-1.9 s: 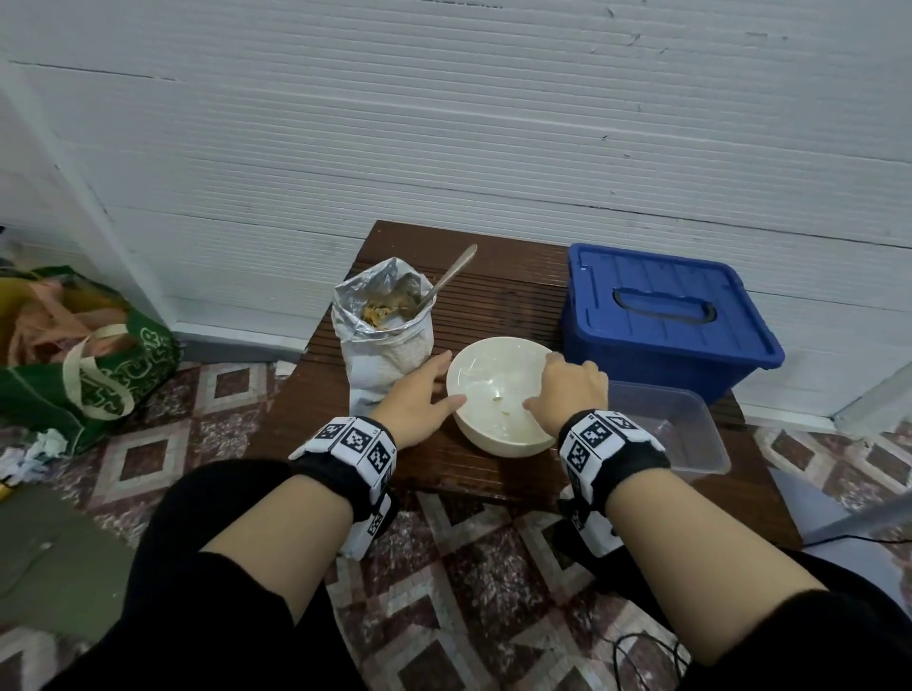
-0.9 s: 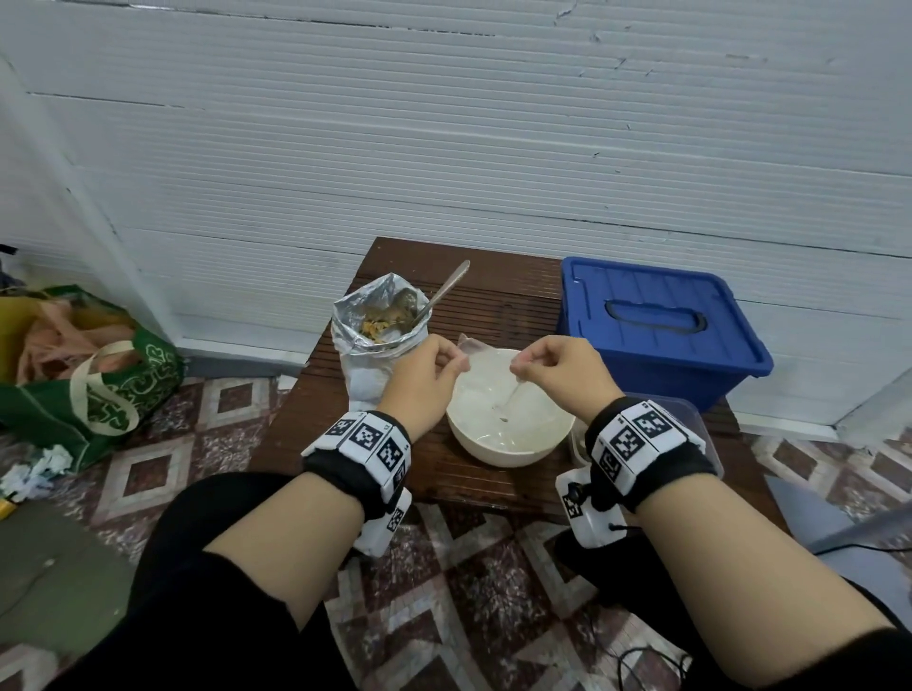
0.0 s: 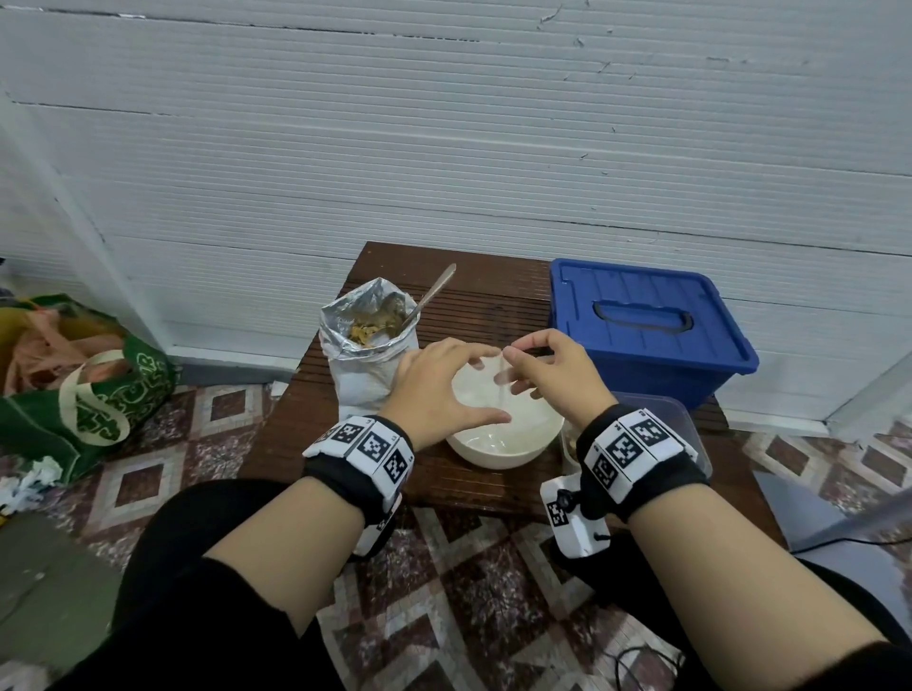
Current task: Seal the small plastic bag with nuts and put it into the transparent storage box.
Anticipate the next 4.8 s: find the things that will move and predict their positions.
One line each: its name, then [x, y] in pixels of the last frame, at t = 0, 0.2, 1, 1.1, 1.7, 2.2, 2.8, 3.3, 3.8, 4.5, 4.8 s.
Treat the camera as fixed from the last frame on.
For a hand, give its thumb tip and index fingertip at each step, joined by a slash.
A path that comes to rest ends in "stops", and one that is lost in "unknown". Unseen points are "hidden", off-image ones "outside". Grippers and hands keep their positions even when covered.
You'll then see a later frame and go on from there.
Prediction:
metal spoon: [425, 299] [425, 299] [425, 299] [425, 299] [425, 299] [425, 299] [425, 299] [416, 291] [415, 310] [435, 285] [444, 274]
small clear plastic bag: [483, 382] [482, 381] [484, 376] [483, 376] [479, 377] [463, 367] [351, 248] [327, 267] [339, 285] [325, 288] [338, 302]
left hand: [512, 416]/[499, 352] [513, 420]/[497, 357] [515, 417]/[491, 358] [514, 412]/[491, 356] [504, 407]/[488, 358] [488, 394]/[470, 347] [380, 250]/[348, 223] [359, 279]/[334, 254] [375, 299]/[352, 275] [362, 308]/[339, 271] [367, 327]/[352, 288]
right hand: [505, 352]/[514, 350] [499, 358]/[509, 348] [504, 365]/[506, 353] [500, 357]/[505, 357] [496, 356]/[486, 363] [500, 330]/[484, 350] [459, 271]/[459, 270] [430, 258]/[421, 273] [425, 278]/[414, 298] [482, 241]/[460, 257] [499, 228]/[476, 240]

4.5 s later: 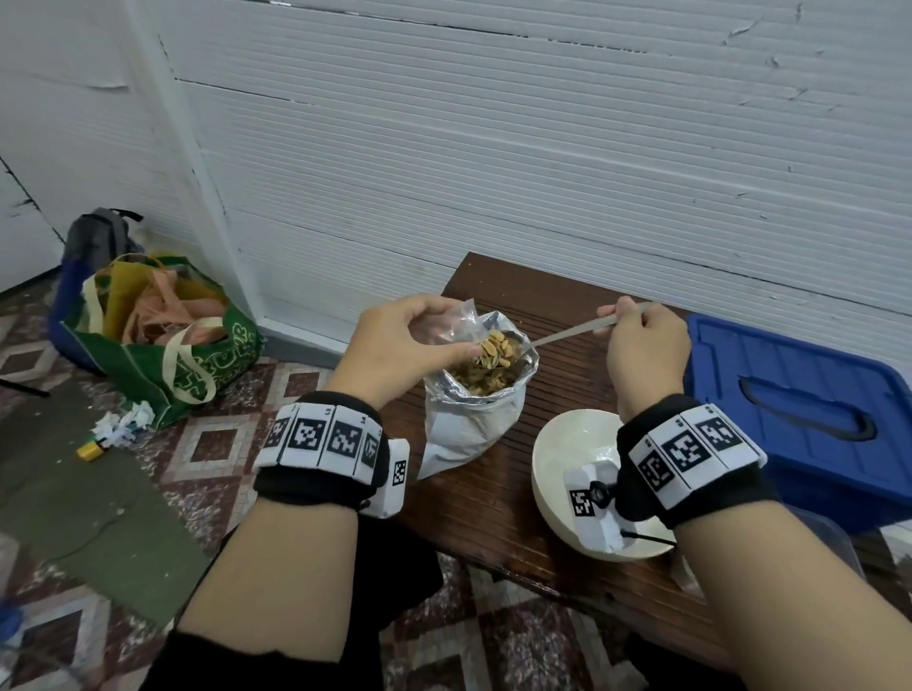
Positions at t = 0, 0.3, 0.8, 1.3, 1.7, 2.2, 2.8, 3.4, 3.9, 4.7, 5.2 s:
metal spoon: [559, 335] [572, 326] [555, 322] [537, 284] [553, 313] [523, 348] [559, 347] [567, 315] [539, 315] [554, 277] [532, 323]
small clear plastic bag: [447, 329] [454, 341] [475, 346] [471, 320] [456, 313] [457, 321] [452, 321] [458, 334] [469, 345] [463, 329] [455, 324]
left hand: [483, 357]/[467, 312] [482, 377]/[470, 327] [504, 374]/[486, 328] [503, 337]/[485, 313] [491, 332]/[466, 315] [495, 340]/[475, 319] [488, 343]/[470, 314] [486, 358]/[471, 324] [495, 371]/[476, 332] [494, 340]/[469, 315] [487, 336]/[464, 315]
right hand: [631, 299]/[597, 312] [657, 288]/[622, 297] [612, 278]/[580, 293] [600, 241]/[573, 255] [608, 272]/[581, 287] [542, 324]/[530, 342] [618, 315]/[586, 331] [655, 274]/[616, 289] [592, 274]/[562, 291] [624, 229]/[591, 245] [577, 282]/[552, 293]

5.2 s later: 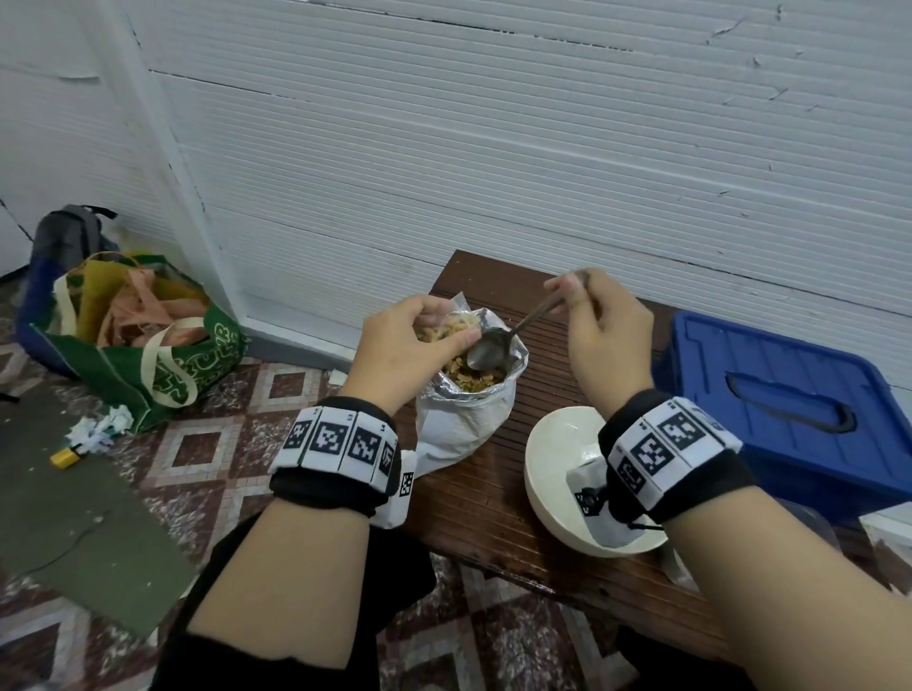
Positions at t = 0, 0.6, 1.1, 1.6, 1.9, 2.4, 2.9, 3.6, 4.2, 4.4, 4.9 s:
metal spoon: [527, 321] [524, 343] [520, 340] [565, 327] [567, 307] [523, 284] [574, 267] [547, 360] stops
small clear plastic bag: [447, 322] [448, 325] [446, 326] [447, 327] [446, 333] [456, 333] [448, 311] [511, 315] [609, 378] [649, 422] [648, 466]
left hand: [480, 334]/[456, 313] [482, 338]/[459, 314] [482, 339]/[460, 316] [480, 343]/[457, 315] [483, 349]/[461, 317] [492, 352]/[466, 316] [485, 324]/[458, 308] [541, 329]/[531, 299] [640, 403]/[631, 349] [652, 462]/[648, 384] [652, 478]/[645, 451]
right hand: [570, 279]/[545, 290] [554, 314]/[530, 330] [562, 305]/[537, 324] [647, 295]/[612, 302] [647, 265]/[609, 278] [579, 226]/[550, 247] [652, 212]/[621, 228] [581, 297]/[572, 318] [649, 361]/[641, 385] [673, 391]/[663, 413] [665, 444]/[663, 447]

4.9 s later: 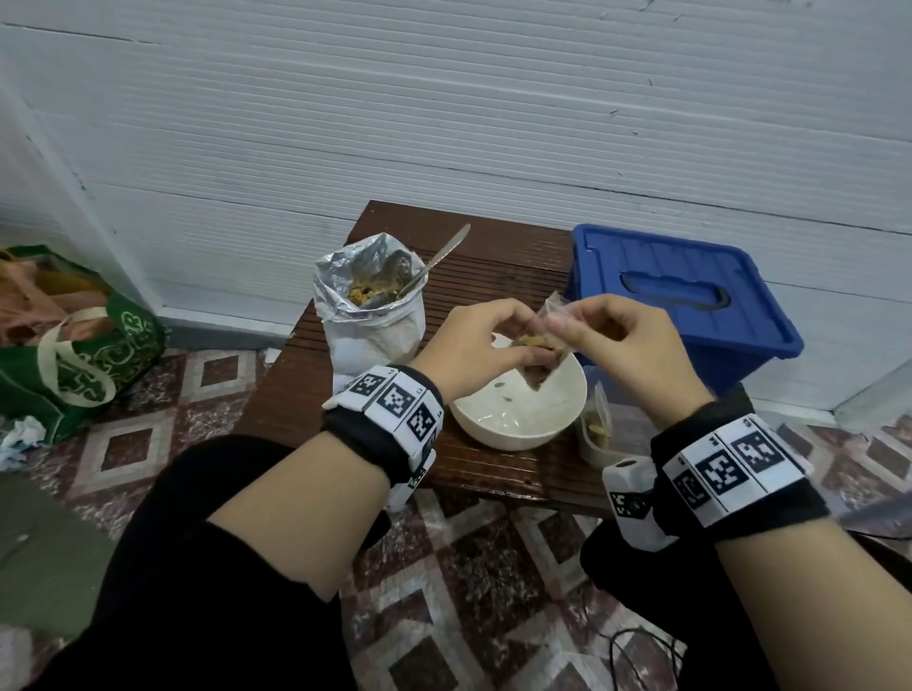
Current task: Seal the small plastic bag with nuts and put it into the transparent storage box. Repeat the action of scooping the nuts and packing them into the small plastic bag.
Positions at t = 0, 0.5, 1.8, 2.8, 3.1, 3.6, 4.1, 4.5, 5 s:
small clear plastic bag: [542, 348] [632, 340] hidden hidden hidden hidden hidden hidden hidden
small clear plastic bag: [522, 406] [522, 406] [513, 381] [517, 350] [519, 341] [511, 341] [508, 338] [479, 258] [322, 213]
left hand: [549, 360]/[543, 338] [522, 338]/[519, 320] [485, 355]/[491, 338] [506, 328]/[505, 329] [540, 398]/[527, 298] [537, 369]/[525, 313] [527, 369]/[520, 320] [515, 287]/[489, 229] [361, 226]/[329, 184]
right hand: [547, 317]/[551, 326] [647, 307]/[645, 332] [498, 401]/[541, 371] [541, 344]/[538, 347] [538, 340]/[534, 352] [533, 324]/[534, 330] [532, 320]/[520, 335] [559, 250]/[538, 266] [438, 225]/[431, 245]

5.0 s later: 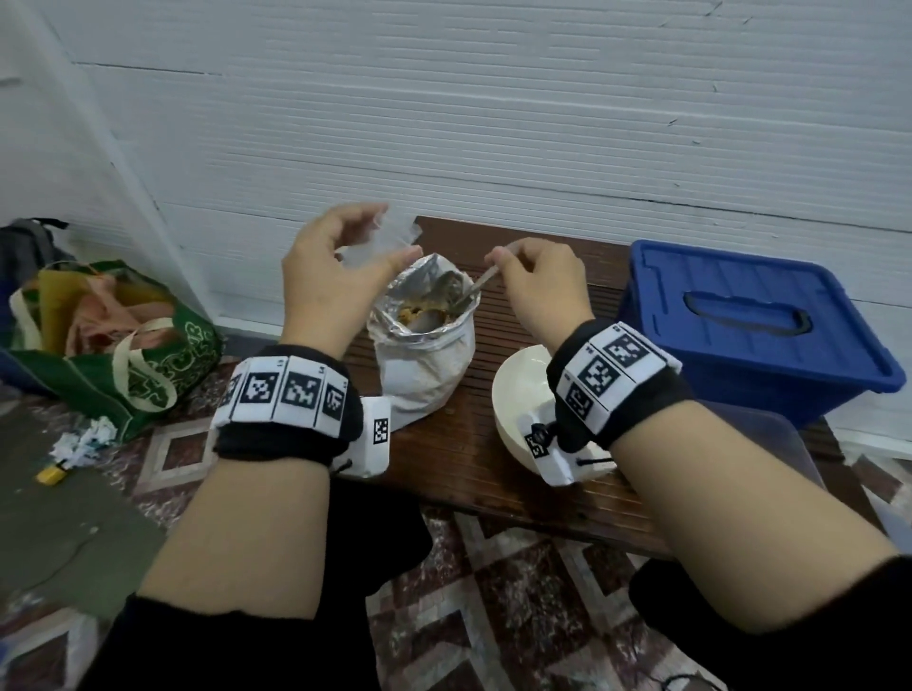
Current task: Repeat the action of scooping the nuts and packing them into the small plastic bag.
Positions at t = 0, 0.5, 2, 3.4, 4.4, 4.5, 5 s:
metal spoon: [473, 288] [450, 291] [449, 219] [478, 294] [486, 239] [482, 240] [465, 206]
small clear plastic bag: [382, 241] [376, 272] [400, 270] [387, 265] [408, 279] [410, 280] [409, 260]
left hand: [417, 251]/[387, 209] [422, 294]/[398, 260] [449, 288]/[424, 264] [424, 279]/[398, 259] [441, 302]/[418, 265] [444, 301]/[422, 268] [442, 271]/[411, 262]
right hand: [494, 247]/[485, 267] [469, 263]/[460, 271] [492, 163]/[467, 186] [514, 249]/[494, 268] [544, 181]/[517, 201] [537, 182]/[510, 203] [522, 145]/[497, 166]

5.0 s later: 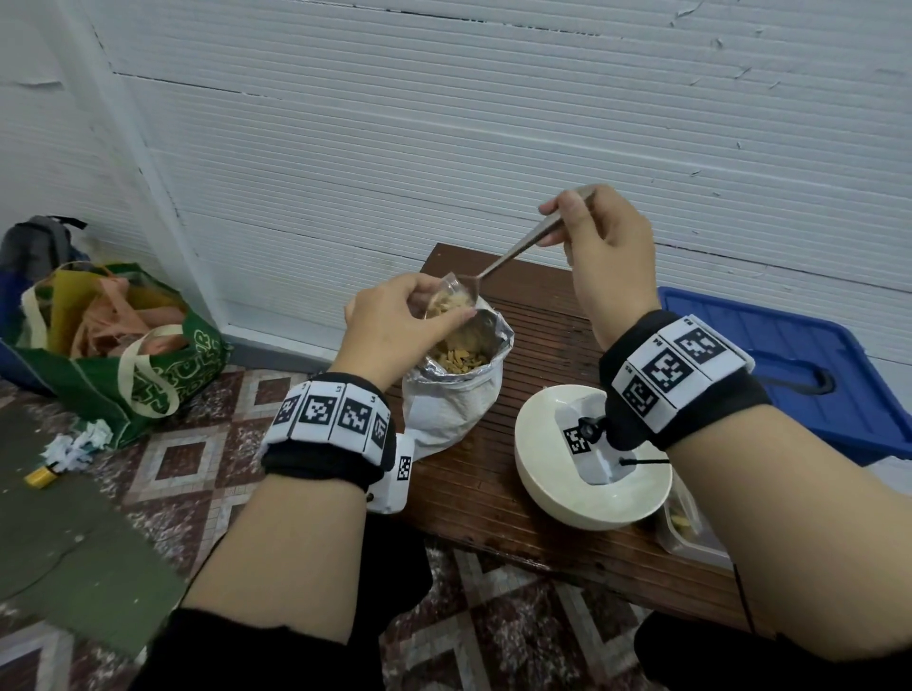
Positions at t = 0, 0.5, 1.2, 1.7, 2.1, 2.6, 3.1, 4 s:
metal spoon: [512, 254] [492, 303] [511, 332] [544, 302] [540, 279] [517, 283] [512, 275] [507, 258]
small clear plastic bag: [447, 299] [429, 298] [429, 300] [429, 305] [436, 317] [442, 316] [445, 314] [442, 306]
left hand: [480, 312]/[449, 301] [463, 307]/[438, 297] [464, 311]/[442, 303] [466, 315]/[443, 303] [473, 334]/[449, 309] [478, 335]/[454, 305] [481, 328]/[462, 300] [476, 315]/[450, 291]
right hand: [570, 200]/[545, 218] [506, 270]/[492, 278] [559, 288]/[536, 303] [619, 260]/[591, 271] [607, 230]/[576, 246] [569, 238]/[540, 254] [567, 226]/[538, 242] [562, 195]/[536, 216]

